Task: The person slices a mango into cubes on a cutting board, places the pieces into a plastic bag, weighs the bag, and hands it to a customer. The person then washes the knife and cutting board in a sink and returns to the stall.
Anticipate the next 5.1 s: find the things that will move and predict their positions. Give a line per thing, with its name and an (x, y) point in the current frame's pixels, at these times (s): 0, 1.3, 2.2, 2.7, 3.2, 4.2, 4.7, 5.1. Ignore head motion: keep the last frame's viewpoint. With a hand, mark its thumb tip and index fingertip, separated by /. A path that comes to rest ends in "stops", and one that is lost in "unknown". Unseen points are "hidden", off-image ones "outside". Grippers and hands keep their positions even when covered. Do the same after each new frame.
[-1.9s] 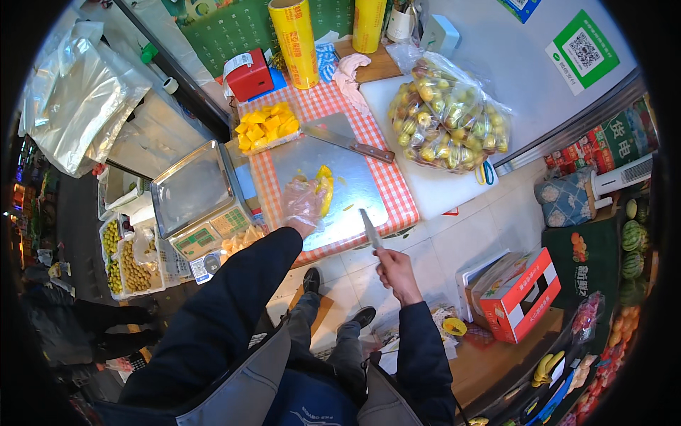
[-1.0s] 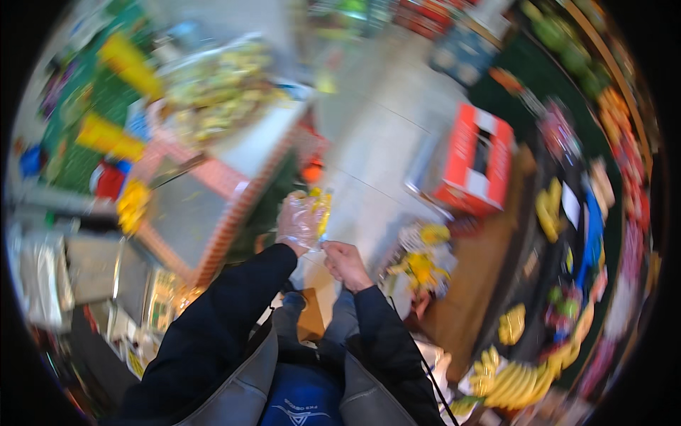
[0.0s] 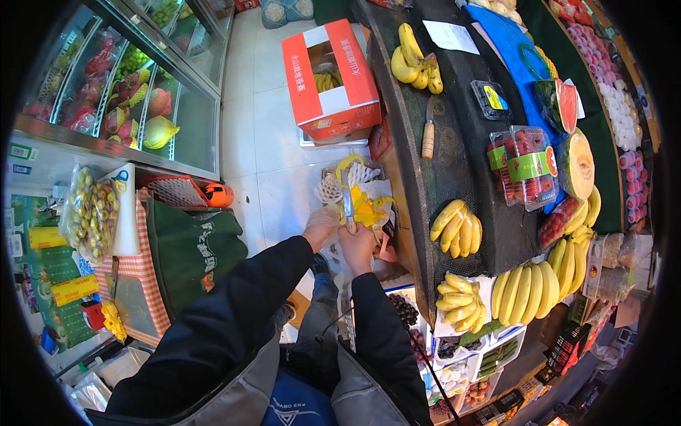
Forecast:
small knife with light wooden handle: (349, 210) (355, 226) (130, 286) stops
small clear bag of fruit forks: (77, 215) (77, 215) (77, 215) (77, 215) (77, 215) (88, 207) (89, 211) (96, 207)
left hand: (341, 222)/(343, 220) (274, 230)/(275, 222) (151, 346)/(152, 342) (120, 330)/(122, 328) (149, 346)/(150, 345) stops
right hand: (341, 228)/(345, 231) (359, 223)/(367, 223) (129, 274)/(129, 266) (115, 273)/(120, 270) (86, 262)/(89, 258) (83, 208)/(85, 208) (89, 208)/(89, 206) (100, 198)/(99, 195)

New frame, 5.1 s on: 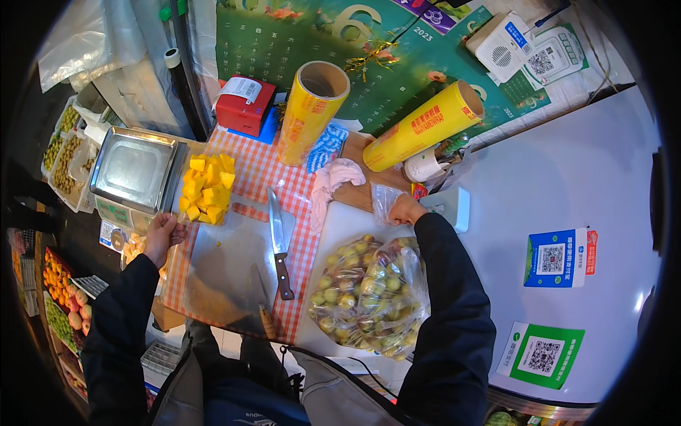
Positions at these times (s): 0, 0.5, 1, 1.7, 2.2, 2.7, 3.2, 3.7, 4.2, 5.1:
yellow cling film roll: (312, 113) (312, 113) (312, 113) (312, 113) (312, 113) (312, 113) (312, 113) (312, 113) (318, 146) (357, 338)
left hand: (173, 217)/(174, 219) (175, 216)/(176, 219) (176, 215)/(177, 219) (164, 205)/(165, 205) (296, 225)/(297, 230) (215, 151)/(212, 148) (242, 146)/(243, 143) (214, 173)/(213, 172) (207, 204)/(236, 202) outside/(225, 417)
right hand: (393, 221)/(397, 220) (390, 217)/(397, 214) (405, 206)/(407, 206) (425, 201)/(428, 197) (334, 240)/(334, 237) (264, 168)/(264, 166) (250, 153)/(254, 145) (318, 107)/(343, 95) (396, 136)/(405, 144) (380, 396)/(364, 317)

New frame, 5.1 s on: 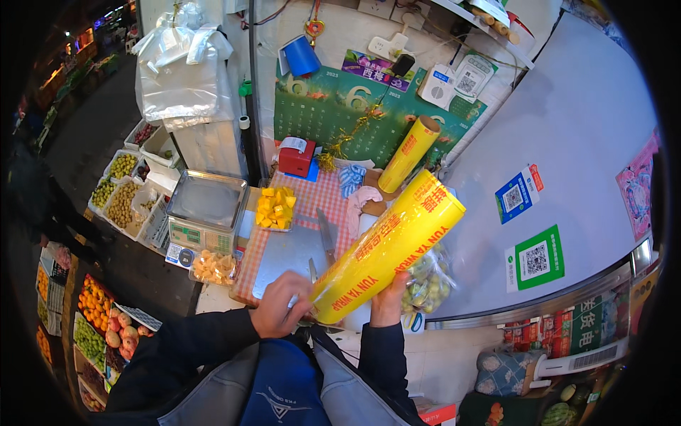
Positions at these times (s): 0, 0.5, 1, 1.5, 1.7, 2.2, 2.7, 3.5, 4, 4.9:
clear tray of mango cubes: (276, 208) (276, 208) (276, 208) (276, 208) (276, 208) (269, 208) (264, 205) (263, 247) (281, 275) (232, 232)
yellow cling film roll: (385, 247) (353, 251) (323, 249) (308, 197) (308, 197) (304, 216) (297, 216) (300, 239) (293, 235) (338, 171)
left hand: (310, 289)/(310, 282) (322, 216)/(318, 221) (244, 192)/(246, 200) (235, 192)/(236, 198) (255, 203)/(254, 210) (255, 204)/(256, 210) (249, 201)/(259, 201) (247, 230)/(269, 235) (259, 254)/(282, 262) (221, 223)/(244, 226)
right hand: (406, 275)/(388, 239) (371, 256)/(359, 235) (350, 248)/(311, 234) (307, 199)/(321, 190) (305, 199)/(322, 190) (304, 216)/(315, 213) (309, 220)/(306, 219) (304, 253)/(315, 237) (292, 304)/(300, 289) (324, 200)/(347, 199)

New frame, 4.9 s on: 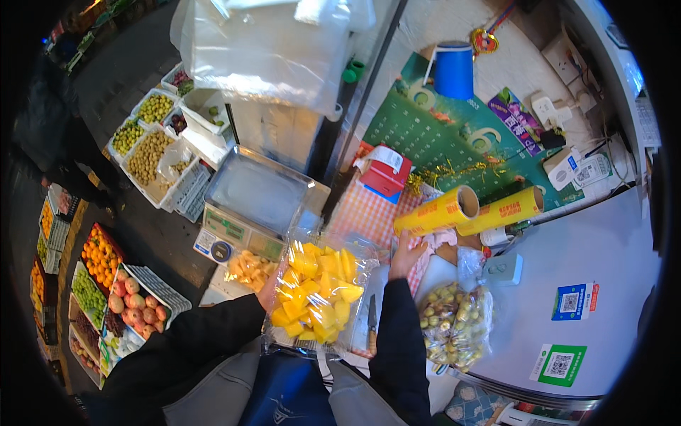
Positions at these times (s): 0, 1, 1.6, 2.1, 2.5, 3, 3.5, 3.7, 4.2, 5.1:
clear tray of mango cubes: (316, 291) (302, 413) (231, 376) (172, 248) (176, 257) (190, 273) (194, 268) (188, 278) (251, 272) (250, 272)
left hand: (291, 257)/(320, 264) (289, 326)/(287, 339) (233, 306)/(245, 298) (136, 232)/(167, 225) (161, 238)/(173, 253) (178, 235)/(174, 223) (164, 260)/(188, 256) (160, 262)/(180, 260) (232, 252)/(238, 249) (203, 239)/(204, 238)
right hand: (404, 234)/(425, 237) (332, 386)/(307, 357) (269, 355)/(249, 331) (234, 261)/(226, 228) (254, 275)/(247, 235) (261, 302)/(256, 253) (206, 289)/(224, 269) (224, 312)/(230, 285) (286, 291)/(282, 284) (269, 309)/(267, 312)

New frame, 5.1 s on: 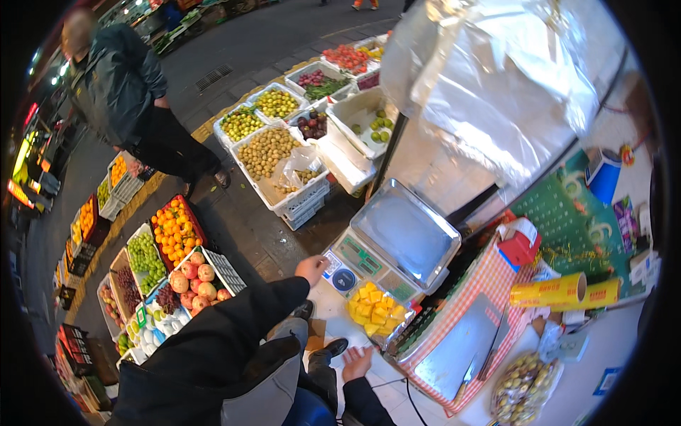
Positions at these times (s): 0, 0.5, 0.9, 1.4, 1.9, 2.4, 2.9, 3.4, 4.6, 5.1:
clear plastic carrier bag: (299, 170) (297, 168) (305, 186) (341, 220) (381, 231) (363, 193) (386, 130) (405, 230) (407, 238) (410, 241)
left hand: (327, 261)/(325, 258) (291, 179)/(286, 177) (309, 224)/(306, 221) (347, 207)/(366, 188) (381, 201)/(367, 211) (285, 142)/(287, 149) (245, 106)/(246, 92) (349, 172)/(349, 176) (382, 226)/(386, 213) (392, 226)/(401, 213)
right hand: (371, 346)/(362, 346) (327, 291)/(319, 292) (320, 204)/(318, 205) (367, 250)/(369, 246) (407, 224)/(419, 223) (447, 245)/(447, 242) (527, 208)/(546, 177) (466, 245)/(463, 247) (436, 254)/(435, 248) (396, 267)/(397, 261)

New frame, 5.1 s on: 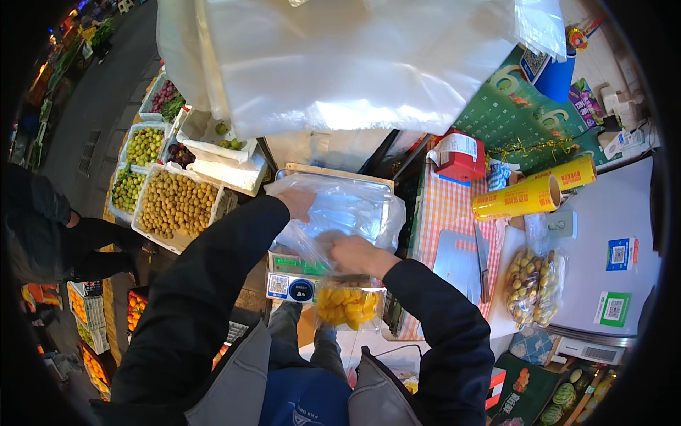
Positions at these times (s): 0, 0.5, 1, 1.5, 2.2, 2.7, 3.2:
clear tray of mango cubes: (348, 306) (347, 304) (344, 300) (334, 319) (333, 213) (331, 215) (333, 222)
left hand: (310, 219)/(312, 198) (308, 285)/(305, 280) (308, 286)/(319, 283) (291, 296)/(307, 286) (296, 188)/(312, 194) (272, 209)/(269, 214) (307, 175)/(316, 185)
right hand: (339, 264)/(336, 255) (391, 288)/(387, 286) (385, 282)/(368, 281) (396, 299)/(368, 292) (390, 193)/(369, 202) (395, 235)/(396, 236) (401, 189)/(394, 197)

